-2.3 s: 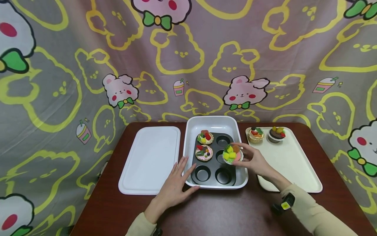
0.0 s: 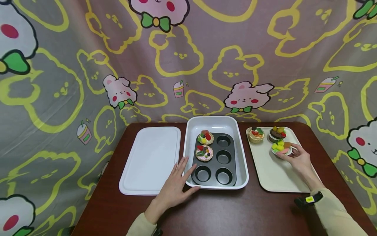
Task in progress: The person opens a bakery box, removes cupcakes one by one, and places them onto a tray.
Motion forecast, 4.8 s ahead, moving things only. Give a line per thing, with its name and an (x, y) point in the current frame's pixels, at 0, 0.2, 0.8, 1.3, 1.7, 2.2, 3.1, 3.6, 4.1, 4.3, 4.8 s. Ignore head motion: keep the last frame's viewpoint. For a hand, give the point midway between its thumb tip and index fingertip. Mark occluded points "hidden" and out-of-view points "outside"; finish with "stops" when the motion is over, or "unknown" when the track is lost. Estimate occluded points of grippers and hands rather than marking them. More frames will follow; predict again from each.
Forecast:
right hand: (284, 149) (283, 149) (283, 150) (286, 151) (289, 149) (272, 139) (216, 136) (207, 135) (204, 138) stops

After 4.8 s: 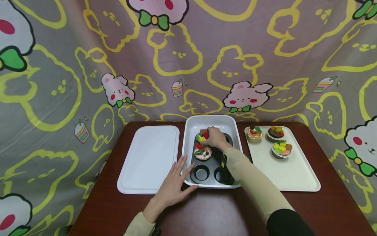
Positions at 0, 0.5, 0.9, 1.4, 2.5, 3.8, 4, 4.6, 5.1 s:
tan cupcake with red, yellow and green fruit: (203, 136) (203, 137) (205, 134) (212, 128) (236, 130) (258, 144) (258, 146) (259, 151) (260, 152)
right hand: (203, 139) (203, 139) (204, 133) (210, 128) (235, 128) (258, 143) (258, 145) (258, 149) (259, 150)

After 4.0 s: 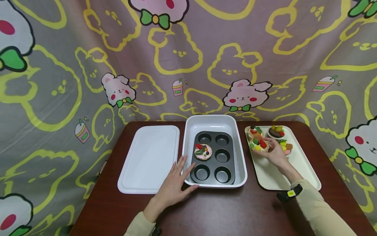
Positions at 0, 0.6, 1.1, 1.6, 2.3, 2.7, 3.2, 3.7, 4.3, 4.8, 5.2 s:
pink-and-white cupcake with strawberry and leaf: (203, 151) (203, 151) (203, 151) (203, 151) (203, 151) (203, 151) (203, 151) (202, 152) (202, 152) (203, 148) (208, 144)
right hand: (259, 145) (259, 148) (259, 149) (259, 148) (252, 145) (223, 147) (203, 151) (202, 152) (201, 154) (201, 149) (206, 145)

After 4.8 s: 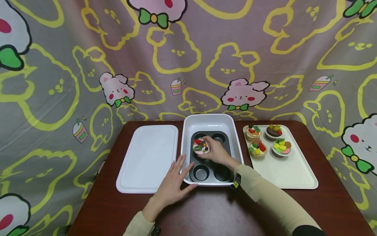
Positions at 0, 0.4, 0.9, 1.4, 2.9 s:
pink-and-white cupcake with strawberry and leaf: (201, 147) (207, 143) (215, 140) (235, 142) (288, 164)
right hand: (200, 148) (205, 145) (214, 139) (235, 141) (287, 164)

